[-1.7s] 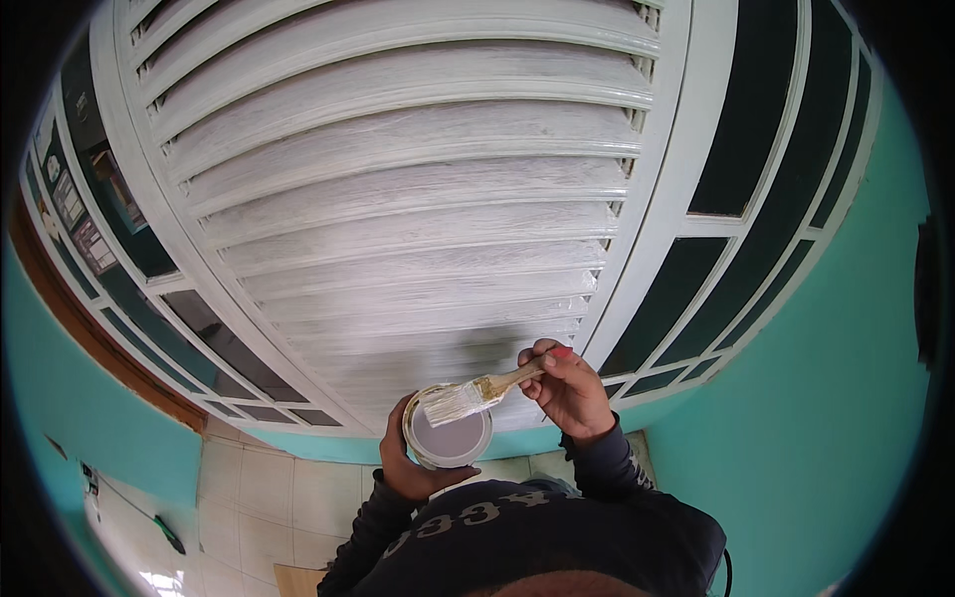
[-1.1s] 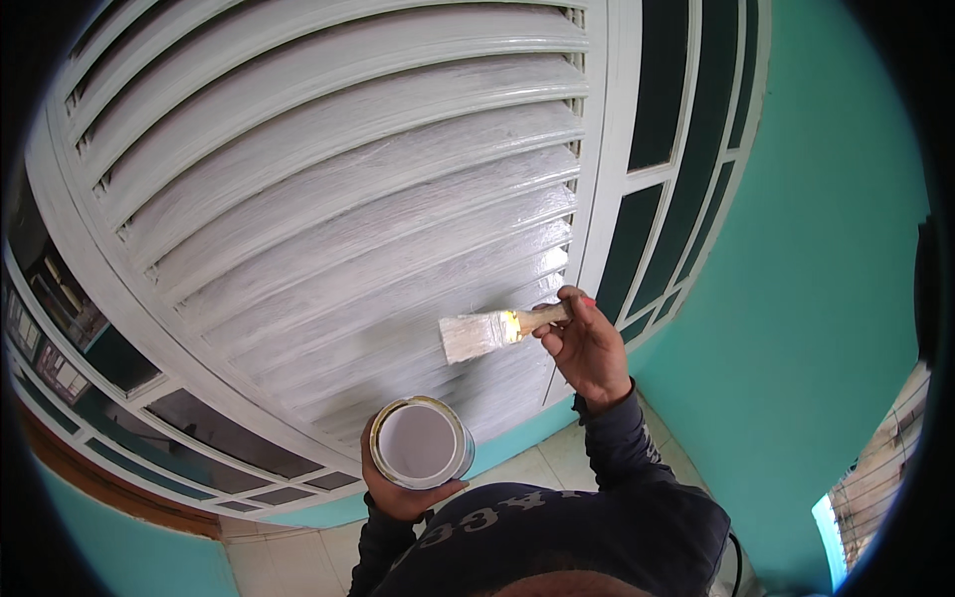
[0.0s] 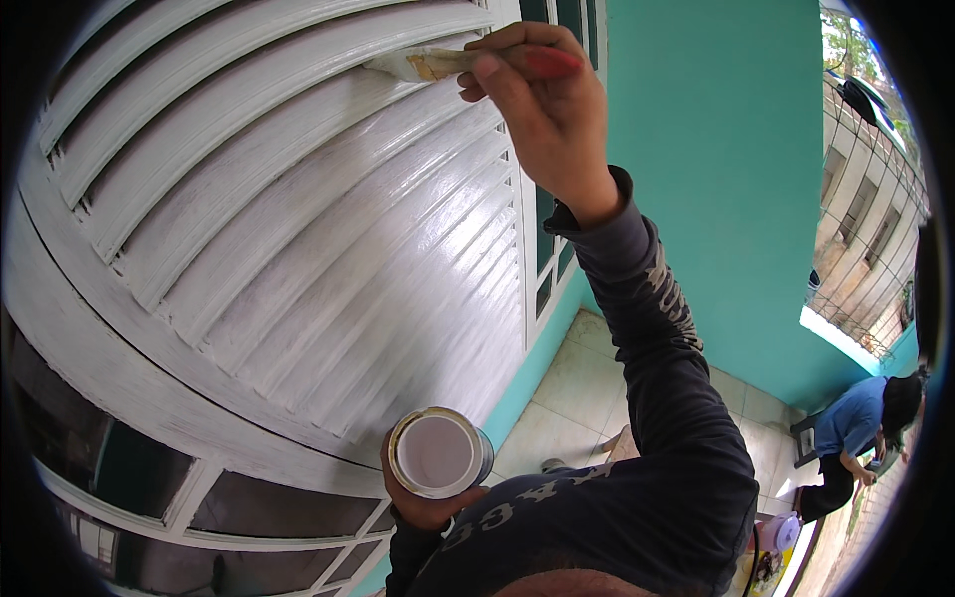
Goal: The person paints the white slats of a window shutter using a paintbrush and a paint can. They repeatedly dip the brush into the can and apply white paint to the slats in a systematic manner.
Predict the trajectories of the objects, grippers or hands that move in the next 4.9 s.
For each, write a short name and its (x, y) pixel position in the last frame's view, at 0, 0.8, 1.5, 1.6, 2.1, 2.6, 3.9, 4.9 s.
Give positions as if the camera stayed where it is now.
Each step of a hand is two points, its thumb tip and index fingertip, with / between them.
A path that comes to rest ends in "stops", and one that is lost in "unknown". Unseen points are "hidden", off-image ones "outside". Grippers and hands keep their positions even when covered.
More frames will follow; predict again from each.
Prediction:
paintbrush with red-tipped wooden handle: (455, 63) (442, 107) (410, 89) (341, 125) (498, 28) (186, 218) (243, 167) (281, 125)
open blue can of white paint: (440, 454) (501, 423) (461, 490) (449, 501) (408, 530) (407, 539) (396, 546) (396, 541)
left hand: (483, 492)/(405, 428) (551, 453)/(469, 407) (510, 522)/(426, 468) (502, 534)/(415, 477) (459, 564)/(369, 509) (458, 575)/(373, 512) (445, 582)/(363, 520) (443, 576)/(369, 519)
right hand: (478, 67)/(478, 51) (437, 126)/(437, 105) (404, 99)/(406, 85) (341, 148)/(338, 126) (515, 14)/(516, 10) (202, 92)/(212, 118) (304, 90)/(287, 121) (335, 42)/(330, 63)

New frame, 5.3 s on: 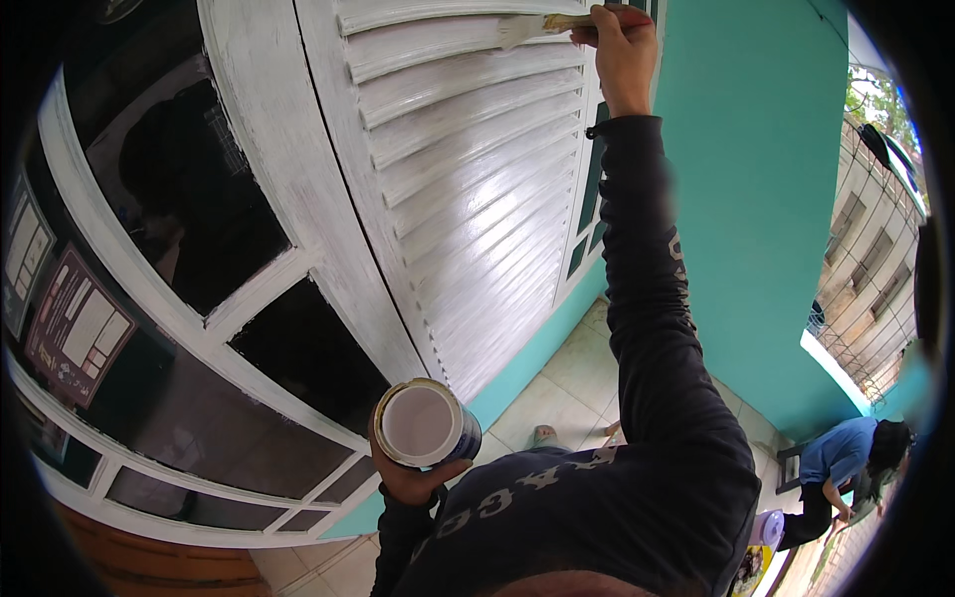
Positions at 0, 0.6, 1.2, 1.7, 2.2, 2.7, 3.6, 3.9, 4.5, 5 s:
paintbrush with red-tipped wooden handle: (569, 22) (477, 25) (605, 28) (588, 48) (523, 54) (396, 110) (490, 69) (596, 69) (539, 63) (575, 76)
open blue can of white paint: (425, 425) (444, 409) (461, 384) (470, 367) (455, 391) (425, 422) (430, 425) (427, 426) (472, 381) (532, 338)
left hand: (466, 466)/(398, 405) (477, 448)/(417, 379) (496, 419)/(428, 366) (504, 405)/(442, 352) (489, 431)/(436, 375) (470, 455)/(405, 401) (470, 460)/(412, 407) (468, 460)/(409, 408) (508, 425)/(451, 358) (565, 374)/(515, 326)
right hand: (588, 6)/(587, 9) (501, 18)/(515, 7) (631, 18)/(627, 18) (576, 52)/(584, 44) (564, 55)/(570, 46) (399, 150)/(394, 127) (529, 77)/(543, 66) (607, 77)/(622, 78) (585, 67)/(587, 61) (569, 96)/(576, 86)

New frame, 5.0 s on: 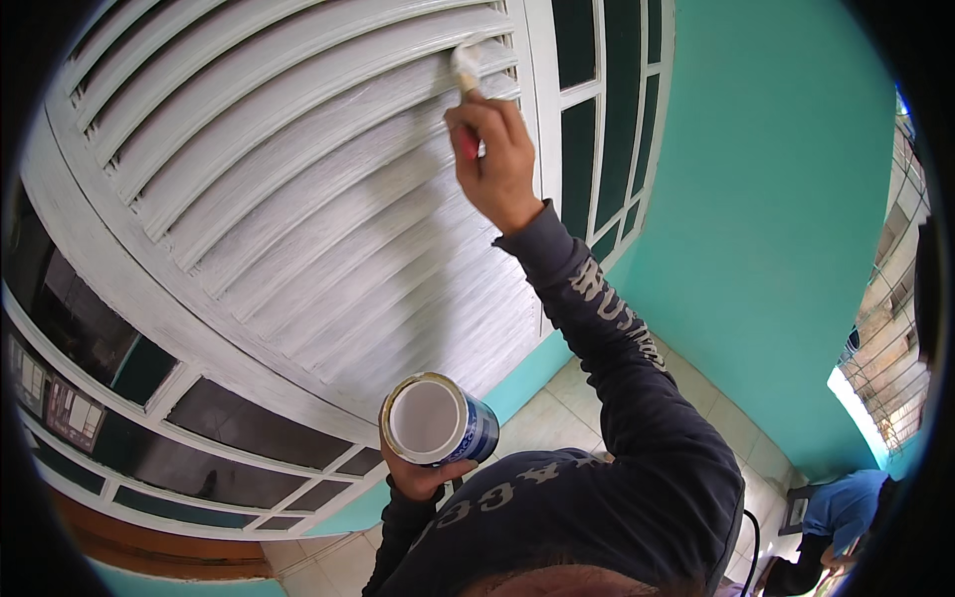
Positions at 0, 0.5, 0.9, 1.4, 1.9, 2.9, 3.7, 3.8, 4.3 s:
paintbrush with red-tipped wooden handle: (470, 96) (500, 137) (511, 339) (469, 407) (454, 457) (394, 483) (410, 449) (408, 442) (418, 417)
open blue can of white paint: (437, 422) (445, 414) (444, 415) (439, 431) (422, 465) (390, 495) (403, 469) (407, 461) (409, 449)
left hand: (468, 465)/(421, 407) (498, 438)/(404, 400) (485, 423)/(391, 412) (464, 433)/(387, 427) (451, 463)/(377, 472) (416, 494)/(353, 500) (426, 470)/(367, 471) (426, 465)/(370, 459) (428, 459)/(375, 442)
right hand: (469, 125)/(465, 112) (530, 154)/(541, 133) (560, 312)/(544, 285) (491, 408)/(477, 405) (480, 459)/(458, 463) (406, 474)/(380, 456) (416, 463)/(401, 445) (409, 455)/(394, 439) (413, 418)/(414, 403)

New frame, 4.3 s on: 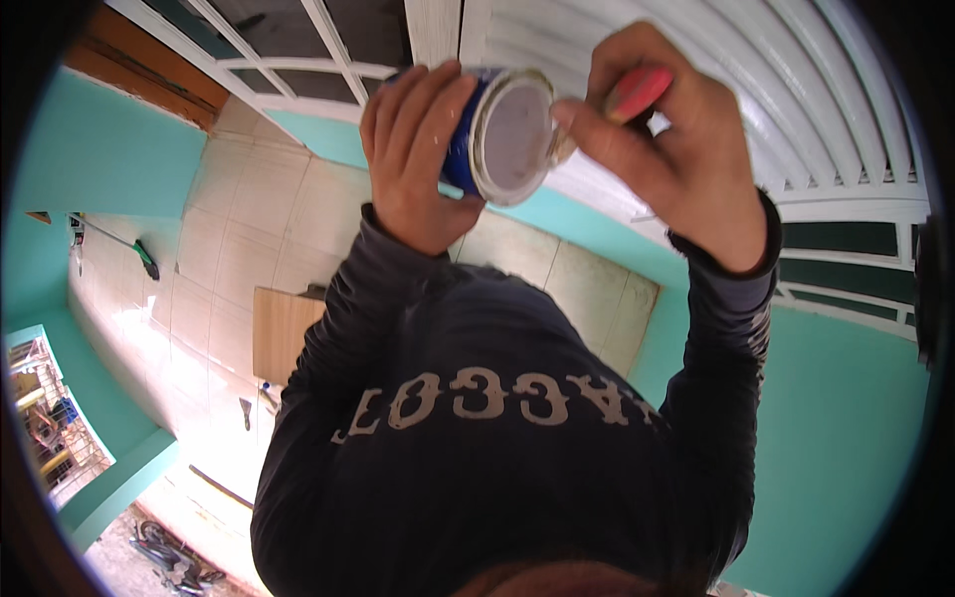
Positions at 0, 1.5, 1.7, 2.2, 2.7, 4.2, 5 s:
paintbrush with red-tipped wooden handle: (585, 125) (611, 145) (641, 145) (648, 136) (670, 171) (690, 188) (626, 165)
open blue can of white paint: (485, 134) (508, 122) (530, 122) (544, 131) (561, 145) (577, 163) (532, 139)
left hand: (475, 168)/(476, 75) (508, 161)/(477, 54) (519, 166)/(501, 58) (530, 176)/(516, 75) (542, 183)/(540, 81) (579, 239)/(550, 94) (518, 205)/(532, 78)
right hand: (573, 116)/(614, 108) (641, 160)/(642, 141) (674, 155)/(677, 150) (675, 130)/(687, 111) (674, 158)/(713, 157) (757, 204)/(736, 198) (696, 183)/(677, 178)

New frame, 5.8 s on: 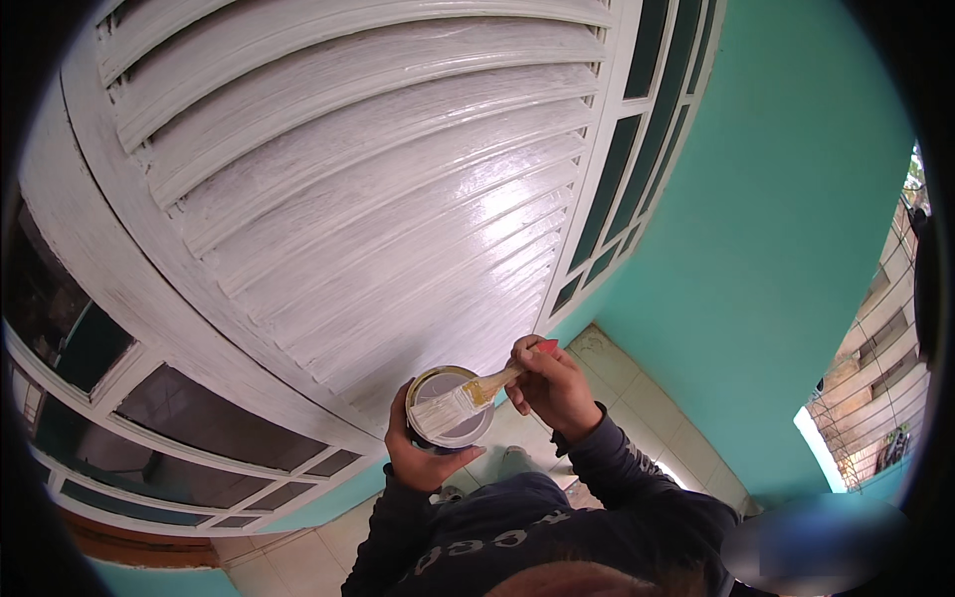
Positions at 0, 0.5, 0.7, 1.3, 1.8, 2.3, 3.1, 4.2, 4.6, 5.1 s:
paintbrush with red-tipped wooden handle: (486, 387) (508, 351) (570, 261) (640, 86) (547, 62) (636, 52) (524, 42) (531, 34) (589, 32) (235, 87)
open blue can of white paint: (449, 410) (460, 392) (465, 391) (438, 396) (439, 402) (440, 411) (422, 415) (393, 456) (383, 468) (395, 469)
left hand: (478, 448)/(416, 380) (492, 438)/(437, 365) (500, 436)/(440, 357) (472, 440)/(418, 368) (470, 447)/(420, 374) (469, 455)/(421, 384) (455, 460)/(407, 382) (431, 495)/(373, 427) (423, 510)/(358, 440) (430, 517)/(381, 434)
right hand: (522, 349)/(512, 354) (552, 308)/(539, 318) (626, 232)/(609, 239) (638, 109)/(658, 101) (564, 76)/(583, 54) (650, 51)/(652, 53) (595, 35)/(582, 37) (590, 17)/(568, 28) (581, 24)/(594, 24) (288, 33)/(301, 48)

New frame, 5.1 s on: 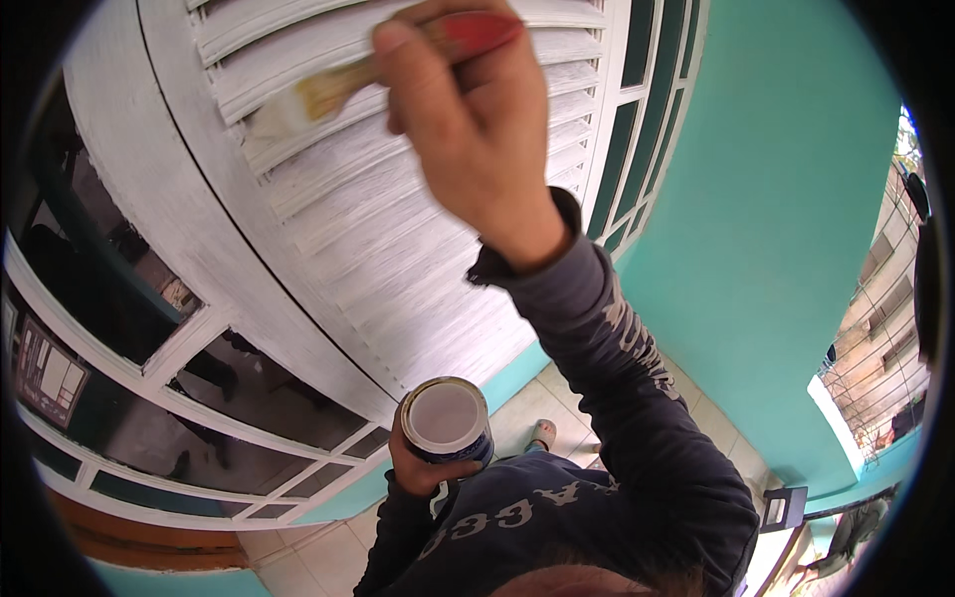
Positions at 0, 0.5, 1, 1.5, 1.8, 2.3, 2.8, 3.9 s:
paintbrush with red-tipped wooden handle: (355, 78) (487, 50) (361, 90) (403, 70) (407, 59) (467, 82) (339, 135) (338, 218)
open blue can of white paint: (446, 424) (425, 445) (413, 456) (412, 467) (397, 478) (388, 474) (396, 463) (417, 456)
left hand: (479, 467)/(432, 393) (463, 485)/(407, 420) (451, 491)/(391, 432) (453, 501)/(387, 443) (440, 506)/(371, 458) (427, 500)/(363, 453) (433, 493)/(375, 441) (454, 491)/(396, 435)
right hand: (402, 43)/(406, 55) (473, 51)/(482, 45) (404, 59)/(409, 64) (451, 24)/(446, 42) (435, 12)/(435, 45) (527, 58)/(531, 70) (308, 202)/(313, 177) (370, 223)/(372, 201)

